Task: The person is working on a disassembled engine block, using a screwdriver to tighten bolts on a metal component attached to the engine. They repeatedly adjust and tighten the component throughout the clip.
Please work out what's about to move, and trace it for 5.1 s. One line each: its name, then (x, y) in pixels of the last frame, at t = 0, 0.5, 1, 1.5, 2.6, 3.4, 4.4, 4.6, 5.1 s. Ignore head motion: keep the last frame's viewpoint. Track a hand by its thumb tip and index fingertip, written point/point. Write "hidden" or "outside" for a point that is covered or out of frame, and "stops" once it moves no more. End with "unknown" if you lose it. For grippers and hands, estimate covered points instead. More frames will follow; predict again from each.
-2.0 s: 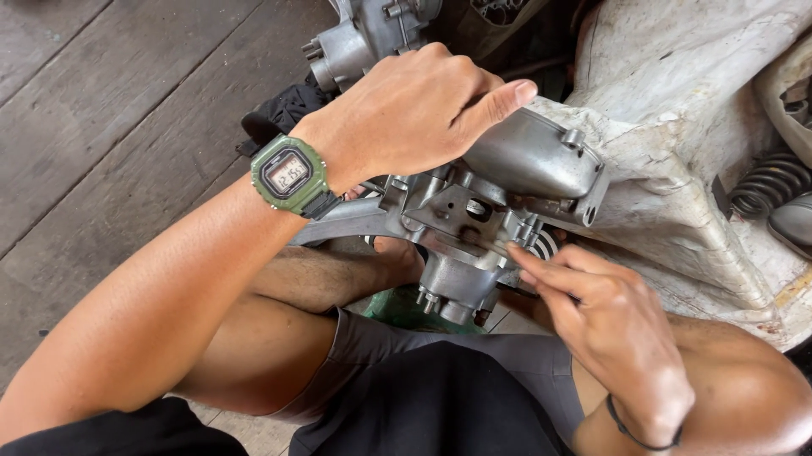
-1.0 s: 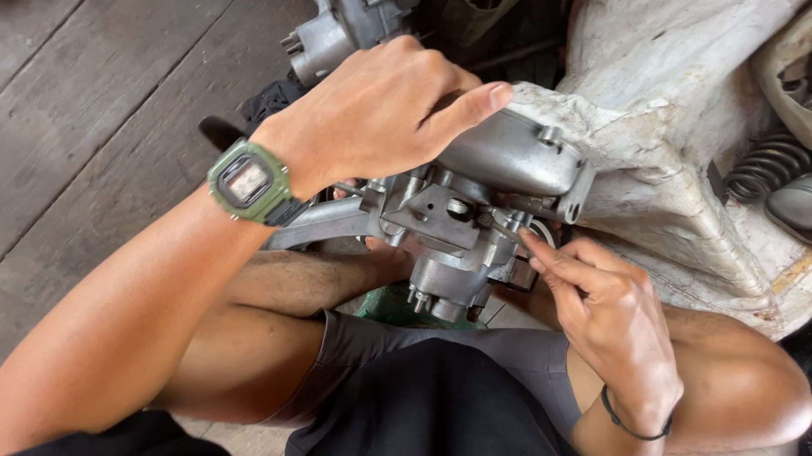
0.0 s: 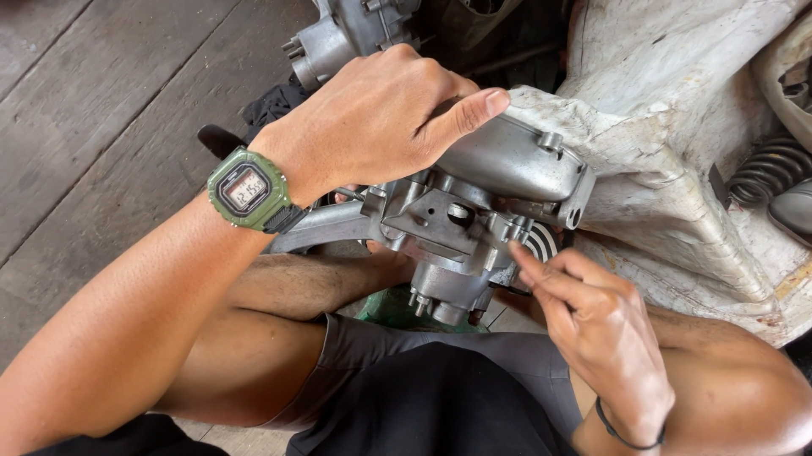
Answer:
small dark-handled brush tool: (502, 242) (503, 239) (469, 246) (468, 247) (514, 276) (501, 231) (493, 228) (500, 233) (496, 246)
left hand: (507, 100)/(434, 147) (507, 99)/(429, 144) (508, 98)/(429, 144) (511, 99)/(446, 145) (501, 115)/(481, 120) (503, 108)/(474, 131) (510, 134)/(499, 93) (535, 180)/(522, 114) (540, 190)/(521, 116)
right hand: (527, 281)/(512, 245) (526, 273)/(511, 241) (489, 284)/(476, 243) (488, 289)/(475, 244) (544, 307)/(542, 276) (529, 261)/(514, 257) (524, 265)/(514, 249) (531, 263)/(516, 252) (521, 274)/(510, 257)

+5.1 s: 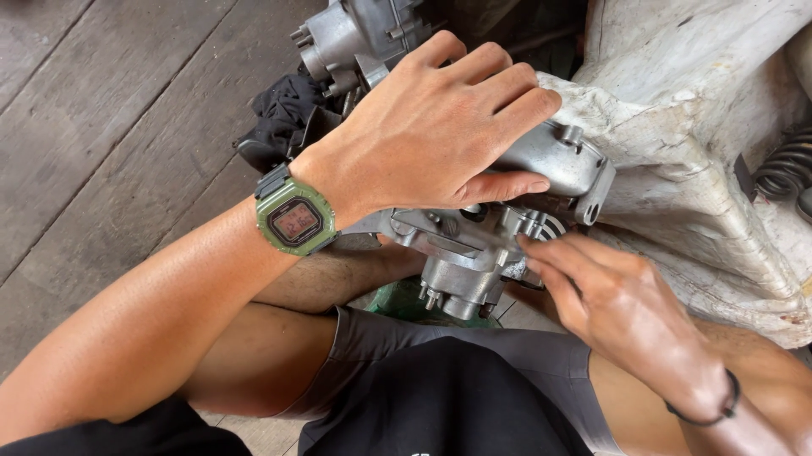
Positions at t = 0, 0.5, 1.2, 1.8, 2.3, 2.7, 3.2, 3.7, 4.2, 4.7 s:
small dark-handled brush tool: (507, 241) (496, 245) (509, 232) (501, 221) (508, 229) (513, 231) (515, 236) (516, 230) (495, 262) (486, 250)
right hand: (534, 269)/(523, 252) (527, 278)/(516, 260) (561, 272)/(520, 235) (519, 250)/(510, 233) (532, 269)/(517, 249) (534, 266)/(524, 252) (535, 270)/(525, 251) (537, 262)/(527, 243) (526, 296)/(511, 267) (522, 281)/(502, 265)

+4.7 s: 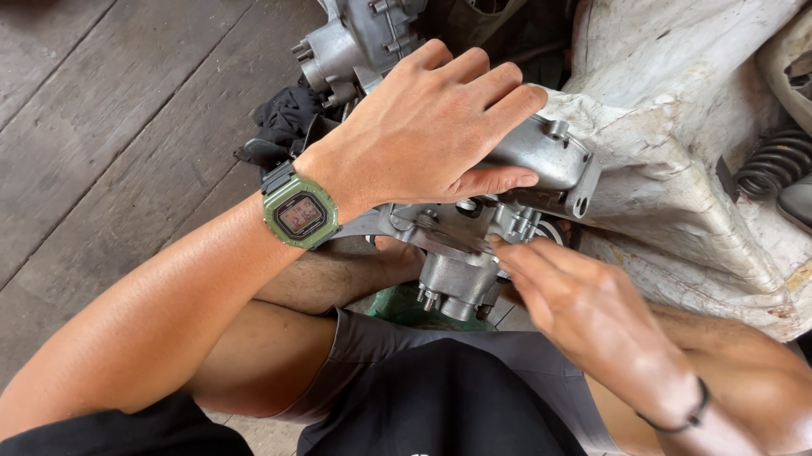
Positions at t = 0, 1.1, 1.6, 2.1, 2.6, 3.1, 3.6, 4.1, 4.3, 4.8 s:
small dark-handled brush tool: (480, 243) (508, 227) (505, 242) (481, 221) (505, 245) (497, 249) (493, 238) (508, 259) (517, 266) (527, 235)
right hand: (515, 272)/(495, 257) (522, 266)/(515, 242) (509, 287)/(509, 263) (483, 257)/(486, 244) (509, 292)/(512, 264) (500, 298)/(504, 269) (497, 282)/(499, 262) (513, 308)/(516, 284) (526, 317)/(530, 283) (586, 265)/(555, 249)

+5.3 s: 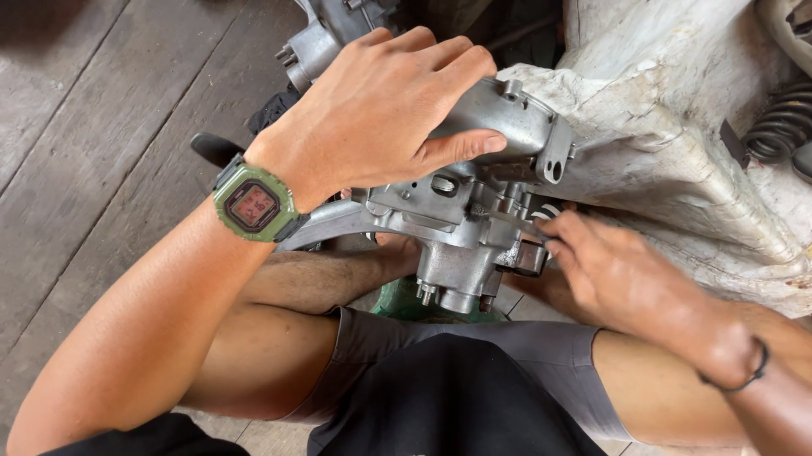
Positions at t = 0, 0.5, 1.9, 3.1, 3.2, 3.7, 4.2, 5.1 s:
silver engine block: (444, 184) (455, 181) (471, 177) (467, 180) stops
small dark-handled brush tool: (525, 225) (497, 264) (490, 213) (486, 208) (492, 210) (501, 234) (499, 233) (523, 231)
left hand: (503, 143)/(475, 79) (509, 145)/(466, 93) (514, 149)/(485, 91) (511, 149)/(474, 95) (512, 148)/(476, 92) stops
right hand: (557, 253)/(544, 233) (499, 302)/(509, 259) (517, 269)/(504, 214) (516, 255)/(496, 210) (522, 259)/(504, 212) (525, 276)/(515, 235) (510, 270)/(510, 234) (541, 277)/(530, 233)

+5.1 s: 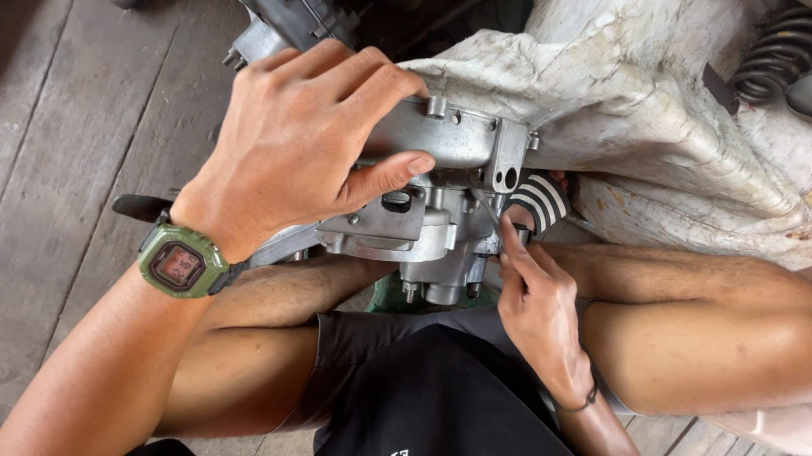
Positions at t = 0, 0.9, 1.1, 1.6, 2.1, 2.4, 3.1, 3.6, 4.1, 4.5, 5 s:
silver engine block: (406, 196) (399, 198) (400, 199) (399, 201) (403, 201) (402, 202) (379, 205) (381, 208) (374, 214) (363, 214) (364, 218)
small dark-handled brush tool: (496, 220) (515, 223) (527, 214) (505, 223) (500, 204) (499, 204) (441, 258) (469, 249) (435, 255) (428, 248) (378, 242)
right hand: (521, 266)/(503, 222) (558, 273)/(525, 230) (557, 260)/(534, 204) (529, 266)/(511, 219) (527, 253)/(509, 204) (523, 254)/(507, 207) (461, 296)/(451, 256) (482, 285)/(480, 249) (480, 296)/(444, 251) (483, 280)/(439, 236) (447, 274)/(398, 243)

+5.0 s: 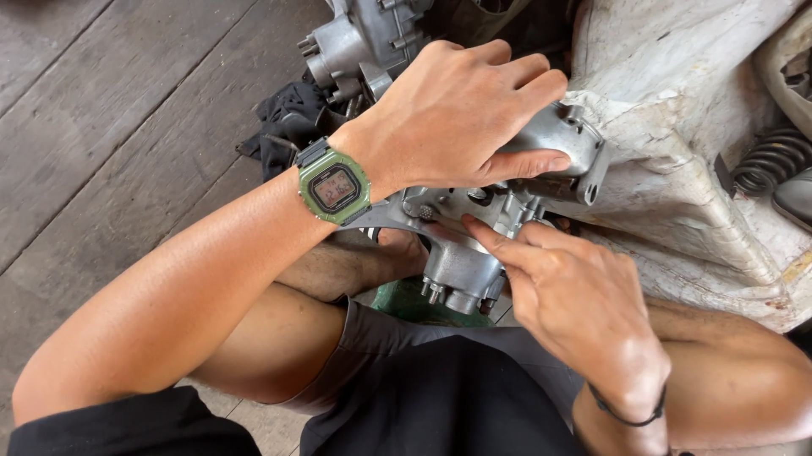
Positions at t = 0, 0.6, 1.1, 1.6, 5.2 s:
silver engine block: (469, 194) (467, 194) (466, 192) (460, 194) (428, 173)
small dark-handled brush tool: (454, 225) (453, 225) (459, 215) (448, 209) (407, 180)
left hand: (573, 159)/(532, 97) (572, 164)/(536, 96) (571, 164)/(536, 95) (569, 169)/(538, 96) (522, 53)/(490, 54)
right hand: (517, 265)/(472, 230) (534, 251)/(473, 228) (534, 247)/(477, 215) (500, 253)/(464, 212) (434, 170)/(447, 191)

